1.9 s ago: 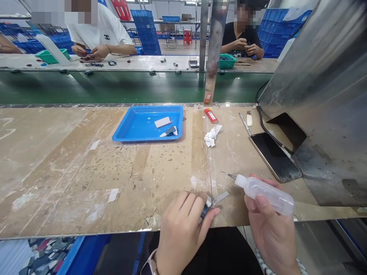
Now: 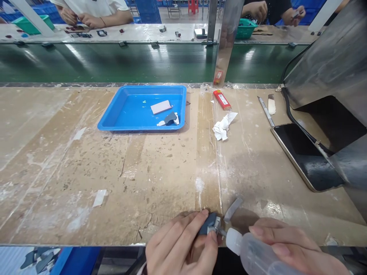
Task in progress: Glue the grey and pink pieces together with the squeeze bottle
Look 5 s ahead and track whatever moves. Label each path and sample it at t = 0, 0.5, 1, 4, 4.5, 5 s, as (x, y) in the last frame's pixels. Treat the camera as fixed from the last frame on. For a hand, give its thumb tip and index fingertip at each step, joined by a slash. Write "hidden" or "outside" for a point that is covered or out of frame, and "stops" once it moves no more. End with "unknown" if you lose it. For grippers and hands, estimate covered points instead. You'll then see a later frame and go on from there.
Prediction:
translucent squeeze bottle with needle tip: hidden hidden hidden (341, 243) (287, 187) (280, 207)
grey and pink assembled piece: (210, 224) (210, 224) (213, 225) (210, 214) (198, 230) outside
left hand: (204, 229)/(209, 241) (205, 228)/(210, 240) (213, 233)/(209, 226) (207, 222)/(204, 226) (200, 231)/(202, 221) unknown

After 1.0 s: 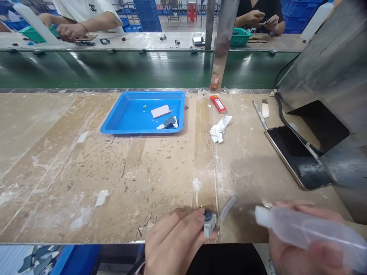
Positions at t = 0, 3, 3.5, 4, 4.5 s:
translucent squeeze bottle with needle tip: hidden (318, 232) (279, 186) (268, 200) (268, 200)
grey and pink assembled piece: (209, 222) (206, 211) (194, 226) outside outside
left hand: (209, 230)/(205, 223) (203, 219)/(201, 222) (197, 227)/(199, 217) unknown

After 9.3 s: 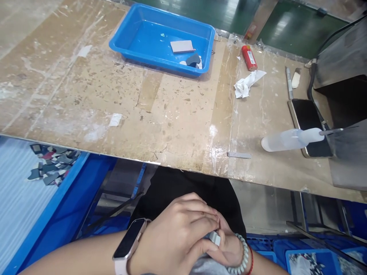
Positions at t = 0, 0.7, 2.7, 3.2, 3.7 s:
grey and pink assembled piece: (213, 238) (216, 249) hidden hidden hidden
left hand: (221, 244)/(228, 237) (229, 260)/(233, 245) unknown
right hand: (222, 238)/(191, 212) (221, 254)/(191, 218) unknown

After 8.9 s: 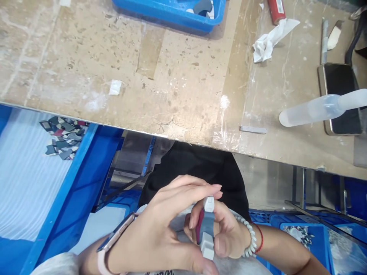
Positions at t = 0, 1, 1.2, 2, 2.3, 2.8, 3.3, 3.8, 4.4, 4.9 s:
grey and pink assembled piece: (207, 227) (220, 211) (216, 210) (210, 215) (201, 191) (187, 190) (192, 162) (190, 125) (189, 137) (184, 137)
crumpled white tissue: (271, 41) (271, 41) (271, 41) (271, 41) (271, 41) (271, 41) (271, 41) (271, 41) (253, 67) (189, 109)
left hand: outside/(224, 192) (208, 211)/(200, 205) (195, 205)/(199, 207) (196, 243)/(189, 210) (187, 212)/(182, 179) (178, 200)/(176, 189) (182, 168)/(183, 162) (178, 134)/(180, 124) (173, 138)/(181, 134) (174, 136)/(180, 133)
right hand: (210, 261)/(192, 229) (214, 214)/(216, 200) (218, 203)/(213, 196) unknown

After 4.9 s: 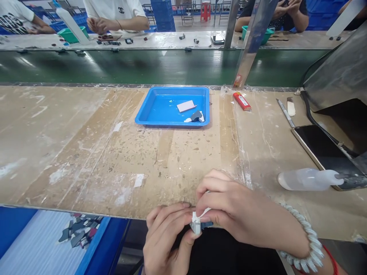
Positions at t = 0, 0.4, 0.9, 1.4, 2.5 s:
crumpled white tissue: (202, 214) (203, 215) (223, 215) (207, 221) (267, 209)
right hand: (198, 214)/(200, 221) (203, 214)/(204, 223) (224, 215)/(226, 228) (215, 222)/(205, 230) (251, 209)/(249, 208)

